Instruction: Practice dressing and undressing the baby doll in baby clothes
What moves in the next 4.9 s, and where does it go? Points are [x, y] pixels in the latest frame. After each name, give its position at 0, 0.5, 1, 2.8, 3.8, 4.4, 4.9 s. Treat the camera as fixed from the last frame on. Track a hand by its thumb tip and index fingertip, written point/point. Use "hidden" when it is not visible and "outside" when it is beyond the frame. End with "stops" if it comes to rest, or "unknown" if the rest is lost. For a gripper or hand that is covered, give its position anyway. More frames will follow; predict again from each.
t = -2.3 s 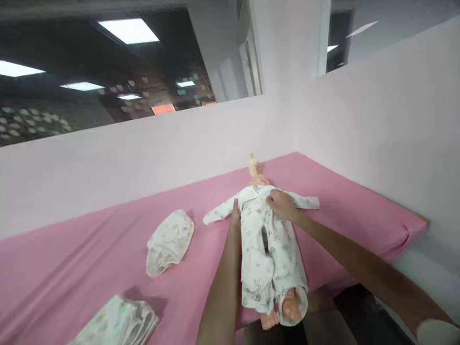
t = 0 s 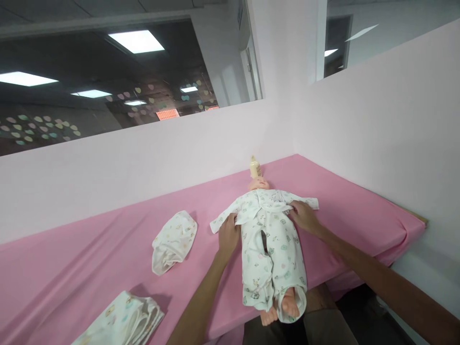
left hand: [235, 222]/[239, 218] [237, 229]/[242, 227] [260, 218]/[259, 226] [246, 216]/[247, 209] unknown
right hand: [293, 208]/[290, 211] [291, 229]/[298, 235] [278, 215]/[275, 213] unknown

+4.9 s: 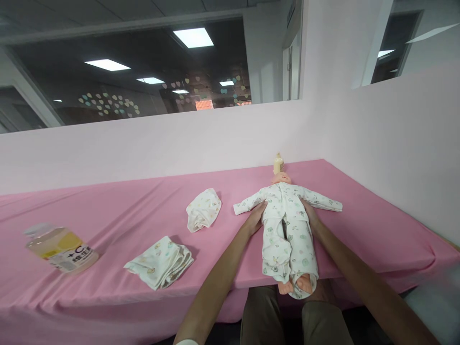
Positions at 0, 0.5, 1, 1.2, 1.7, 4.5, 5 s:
baby doll with white cloth body: [284, 205] [284, 205] [284, 205] [284, 205] [284, 205] [275, 198] [277, 199]
white patterned baby shirt: [283, 199] [283, 199] [283, 199] [283, 199] [283, 199] [273, 192] [274, 193]
left hand: [268, 201]/[273, 198] [268, 201]/[273, 198] [268, 201]/[273, 199] [268, 201]/[273, 199] [268, 201]/[273, 199] [262, 188]/[273, 187] unknown
right hand: [297, 198]/[290, 201] [297, 198]/[290, 200] [297, 199]/[290, 200] [298, 198]/[290, 199] [298, 198]/[290, 198] [283, 186]/[284, 188] [281, 184]/[284, 186]

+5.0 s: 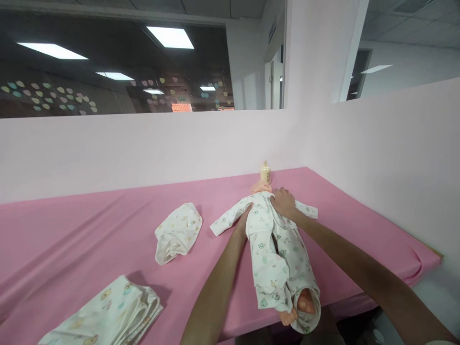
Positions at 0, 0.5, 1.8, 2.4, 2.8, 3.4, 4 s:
right hand: [273, 196]/[274, 197] [264, 194]/[263, 193] [266, 199]/[269, 197] [272, 202]/[270, 203] [272, 199]/[269, 203] [266, 212]/[267, 208] [275, 212]/[271, 211]

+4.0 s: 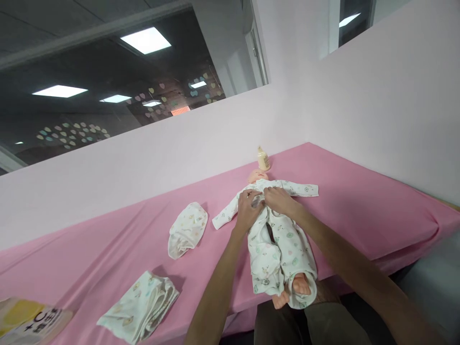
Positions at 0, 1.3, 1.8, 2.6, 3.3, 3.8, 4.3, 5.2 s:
baby doll with white cloth body: [264, 203] [264, 203] [264, 203] [267, 208] [274, 201] [271, 203] [267, 201] [265, 201]
white patterned baby shirt: [262, 194] [260, 192] [279, 191] [271, 191] [249, 212] [282, 192] [292, 193] [302, 196]
left hand: [262, 202]/[262, 194] [241, 193]/[243, 191] [217, 207]/[214, 203] [232, 204]/[233, 204] [221, 214]/[225, 213] [234, 207]/[235, 214] [236, 213]/[238, 218] [278, 192]/[277, 187]
right hand: [268, 197]/[266, 196] [275, 187]/[275, 192] [310, 181]/[308, 181] [244, 206]/[237, 200] [252, 190]/[246, 180] [240, 201]/[242, 189] [312, 178]/[316, 183] [345, 170]/[342, 175]

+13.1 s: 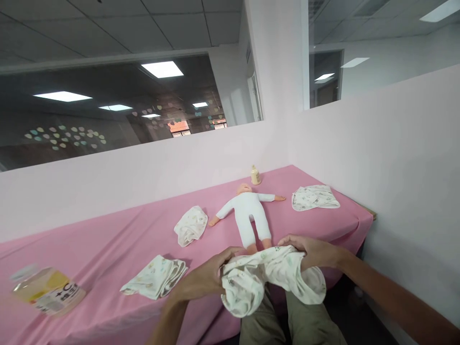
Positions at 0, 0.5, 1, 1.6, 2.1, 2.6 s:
white patterned baby pants: [270, 274] [262, 266] [268, 209] [275, 203] [273, 195] [256, 228]
left hand: [237, 295]/[247, 252] [219, 246]/[216, 256] [248, 160]/[248, 162] [266, 183]/[245, 162] [280, 208]/[277, 198] [258, 207]/[255, 205]
right hand: [298, 275]/[277, 249] [302, 227]/[300, 225] [269, 160]/[272, 164] [272, 158]/[267, 155] [276, 151]/[275, 143] [280, 207]/[277, 207]

